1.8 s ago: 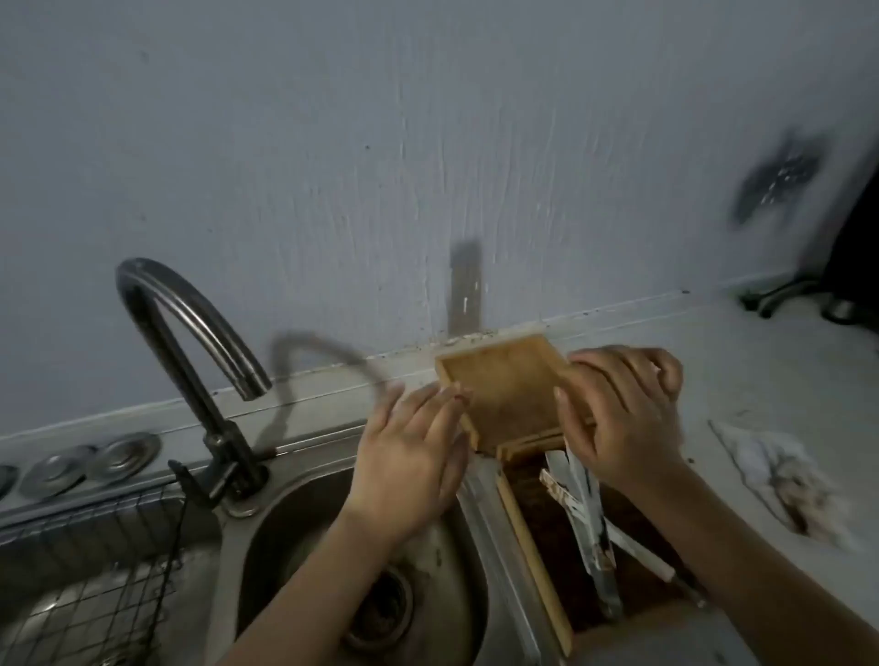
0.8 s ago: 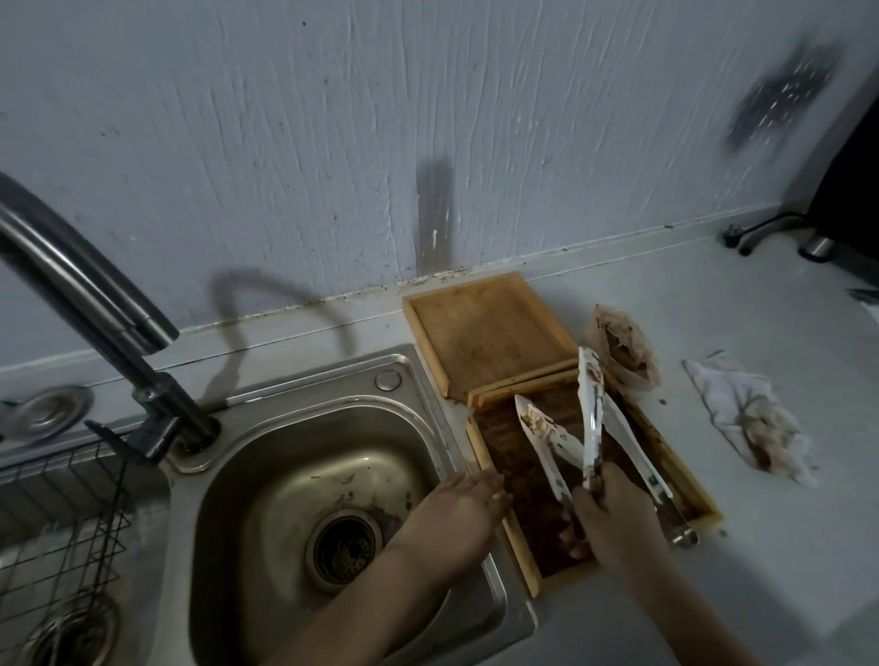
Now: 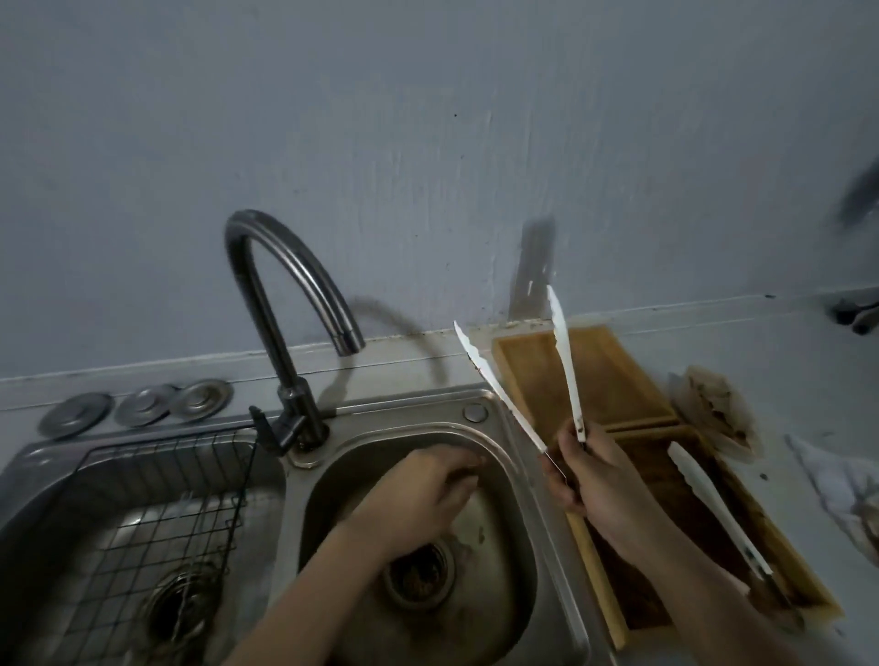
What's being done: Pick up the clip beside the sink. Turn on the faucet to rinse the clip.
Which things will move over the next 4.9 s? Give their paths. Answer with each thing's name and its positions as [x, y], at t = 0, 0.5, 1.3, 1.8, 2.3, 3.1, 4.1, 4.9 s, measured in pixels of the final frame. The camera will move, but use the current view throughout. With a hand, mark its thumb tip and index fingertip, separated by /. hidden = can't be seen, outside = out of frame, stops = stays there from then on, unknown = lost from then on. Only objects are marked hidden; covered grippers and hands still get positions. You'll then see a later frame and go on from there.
white tongs with metal hinge: [544, 408] [409, 429] [389, 441] [396, 440] [394, 441] [391, 441] [361, 466] [363, 469]
left hand: [475, 476]/[488, 457] [256, 428]/[231, 395] [256, 410]/[267, 407] [250, 424]/[263, 412] [247, 430]/[255, 414] [245, 430]/[248, 413] [389, 475]/[393, 486] [387, 500]/[390, 482]
right hand: [551, 429]/[539, 452] [434, 445]/[429, 457] [418, 454]/[400, 465] [425, 458]/[407, 467] [424, 459]/[407, 470] [420, 458]/[402, 470] [385, 478]/[367, 504] [406, 464]/[406, 463]

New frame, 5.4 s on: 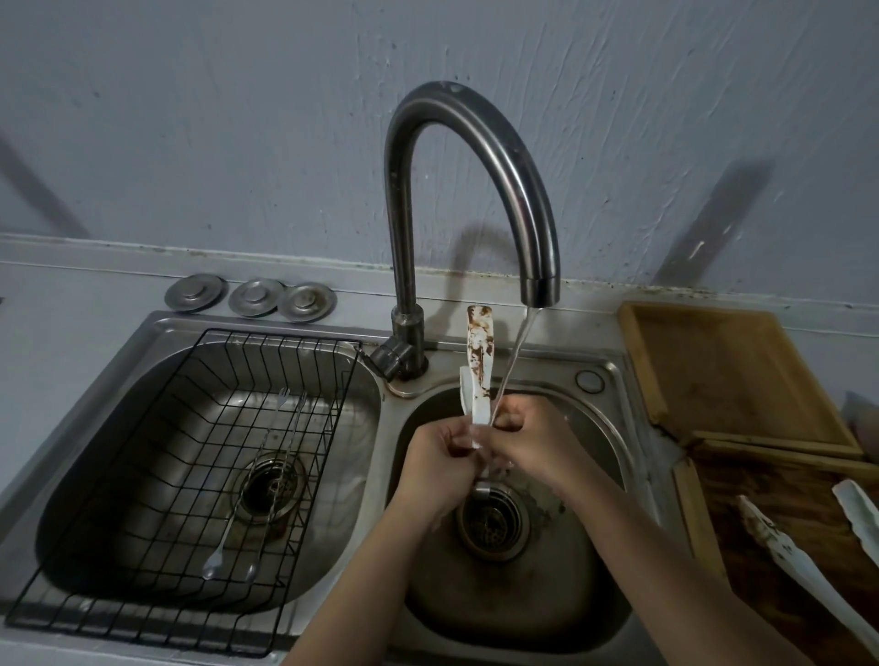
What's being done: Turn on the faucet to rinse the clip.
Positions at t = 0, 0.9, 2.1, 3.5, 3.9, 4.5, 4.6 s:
white tongs with metal hinge: [479, 401] [505, 472] [451, 464] [471, 425] [469, 423] [472, 454] [467, 456]
left hand: [491, 454]/[507, 433] [517, 513]/[523, 512] [432, 473]/[409, 513] [458, 445]/[443, 478] [450, 448]/[428, 487] [454, 477]/[425, 517] [446, 478]/[420, 515]
right hand: [468, 429]/[470, 416] [477, 431]/[493, 419] [515, 464]/[474, 403] [516, 445]/[485, 423] [539, 420]/[517, 394] [477, 435]/[524, 379] [500, 414]/[522, 378]

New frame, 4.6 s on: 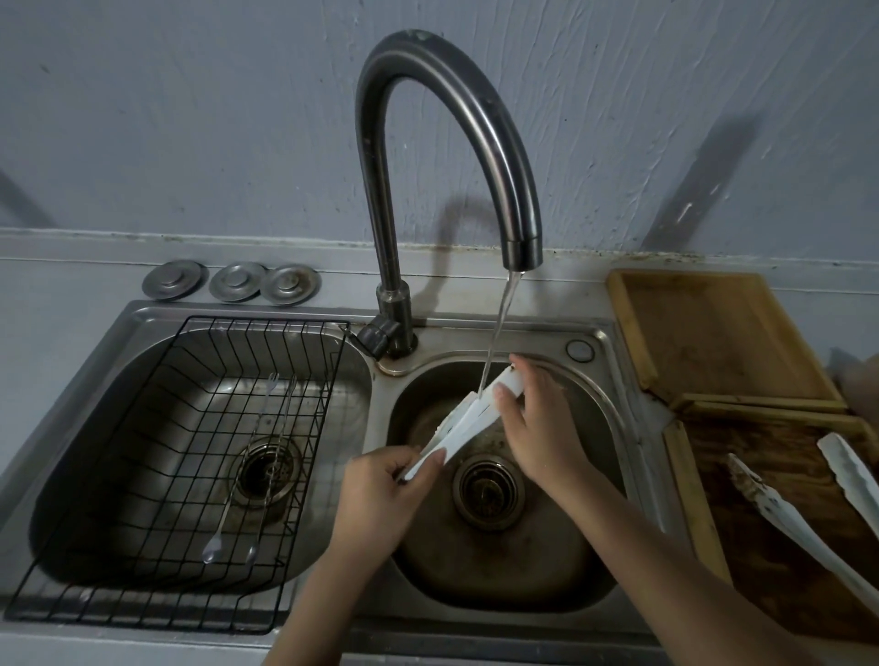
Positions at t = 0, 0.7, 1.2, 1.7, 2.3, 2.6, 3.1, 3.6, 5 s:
white tongs with metal hinge: [460, 428] [449, 411] [455, 432] [469, 416] [473, 395] [467, 385] [465, 385] [484, 423] [498, 435]
left hand: [439, 451]/[415, 489] [427, 443]/[424, 462] [426, 467]/[428, 483] [466, 470]/[464, 443] [492, 427]/[488, 413] [470, 387]/[488, 401] [498, 415]/[490, 407] [479, 416]/[486, 421] [455, 385]/[468, 423]
right hand: [492, 386]/[513, 349] [470, 394]/[492, 338] [494, 355]/[490, 375] [456, 425]/[476, 406] [508, 397]/[465, 429] [490, 393]/[480, 423] [495, 377]/[484, 419] [489, 406]/[495, 458] [519, 427]/[521, 445]

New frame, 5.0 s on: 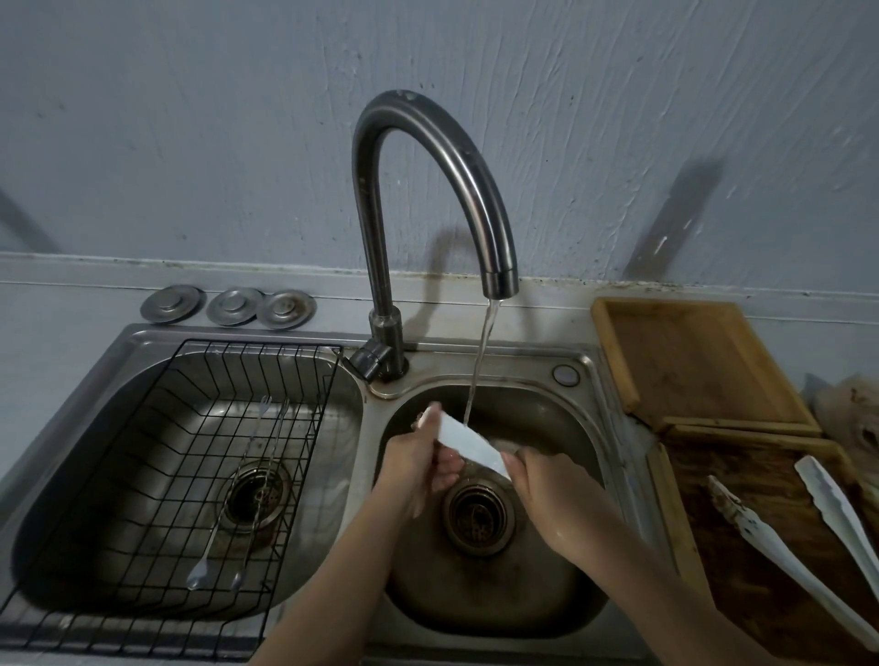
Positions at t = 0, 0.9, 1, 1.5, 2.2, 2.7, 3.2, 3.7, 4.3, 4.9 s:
white tongs with metal hinge: [485, 456] [495, 414] [494, 418] [505, 440] [502, 503] [513, 498] [511, 489] [505, 435] [527, 421] [506, 422]
left hand: [444, 407]/[456, 444] [455, 416]/[455, 412] [461, 427]/[435, 393] [454, 426]/[446, 408] [473, 422]/[454, 396] [470, 400]/[465, 388] [439, 395]/[464, 389] [457, 403]/[450, 395] [447, 412]/[442, 392] [435, 412]/[439, 390]
right hand: [505, 448]/[507, 467] [484, 439]/[518, 388] [504, 451]/[524, 393] [538, 499]/[543, 469] [532, 555]/[521, 498] [534, 567]/[527, 506] [535, 554]/[538, 513] [518, 457]/[530, 457] [549, 481]/[534, 455] [531, 445]/[540, 416]

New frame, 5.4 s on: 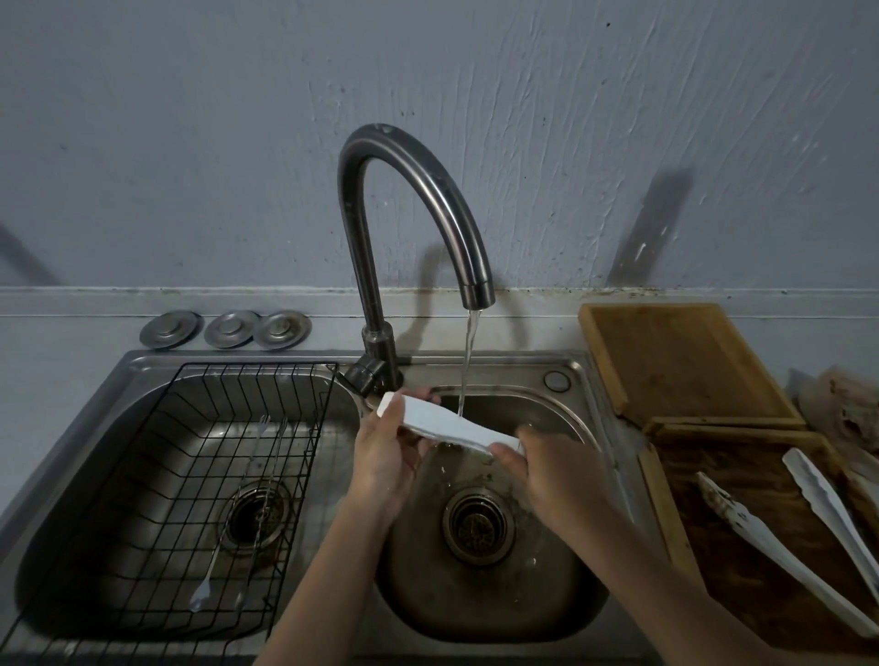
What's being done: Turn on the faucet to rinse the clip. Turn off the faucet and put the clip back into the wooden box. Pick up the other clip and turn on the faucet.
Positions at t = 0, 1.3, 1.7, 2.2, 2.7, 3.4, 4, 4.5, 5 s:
white tongs with metal hinge: [474, 437] [492, 472] [520, 497] [686, 386] [680, 356] [669, 363] stops
larger white tongs with metal hinge: [813, 545] [813, 545] [813, 545] [813, 545] [813, 545] [813, 545] [831, 551] [802, 491] [538, 435]
metal faucet lever: [352, 379] [355, 361] [351, 370] stops
left hand: [401, 392]/[424, 392] [363, 368]/[343, 355] [410, 400]/[344, 373] [599, 396]/[607, 390] [606, 393]/[621, 381] [625, 424]/[650, 418] [661, 529]/[696, 529] [675, 512]/[696, 506] [419, 384]/[422, 373]
right hand: [492, 440]/[521, 459] [489, 478]/[518, 465] [520, 498]/[536, 478] [683, 395]/[702, 397] [669, 367]/[701, 344] [839, 387]/[824, 377] [798, 589]/[820, 556] [766, 525]/[807, 459] [542, 471]/[536, 438]

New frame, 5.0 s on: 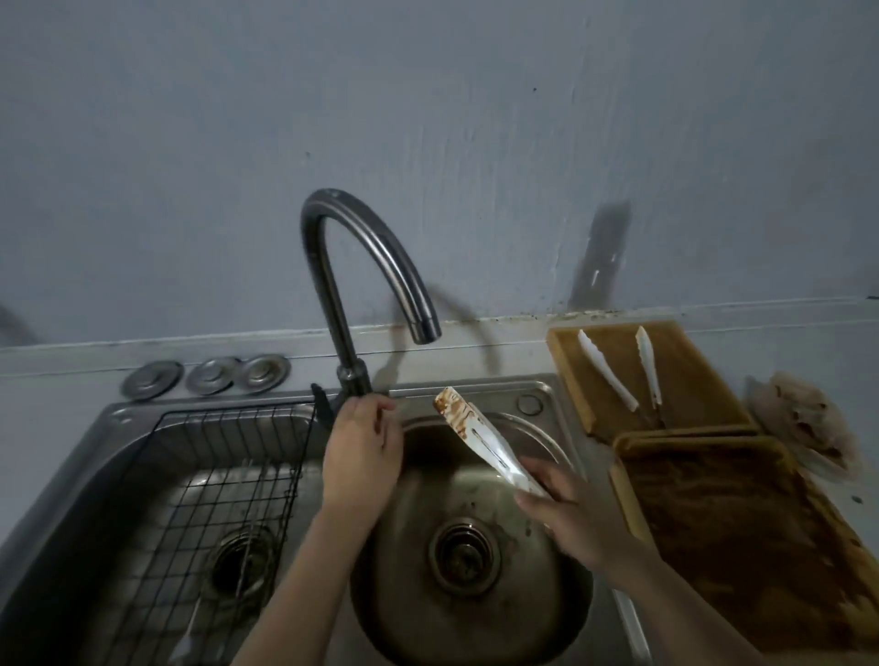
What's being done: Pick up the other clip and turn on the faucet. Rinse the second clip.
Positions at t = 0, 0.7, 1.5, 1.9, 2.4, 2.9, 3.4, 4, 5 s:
larger white tongs with metal hinge: [501, 457] [442, 446] [436, 454] [431, 453] [421, 453] [416, 427] [414, 449] [438, 467] [455, 481]
left hand: [389, 416]/[392, 406] [322, 385]/[326, 392] [314, 396]/[322, 403] [314, 399]/[320, 403] [421, 446]/[437, 455] [416, 424]/[424, 429] [417, 444]/[436, 442] [429, 445]/[453, 465] [441, 446]/[448, 468]
right hand: [509, 492]/[503, 461] [452, 468]/[453, 456] [445, 476]/[438, 462] [440, 475]/[435, 469] [423, 443]/[439, 466] [433, 402]/[453, 433] [412, 425]/[446, 443] [443, 454]/[461, 508] [471, 474]/[482, 504]

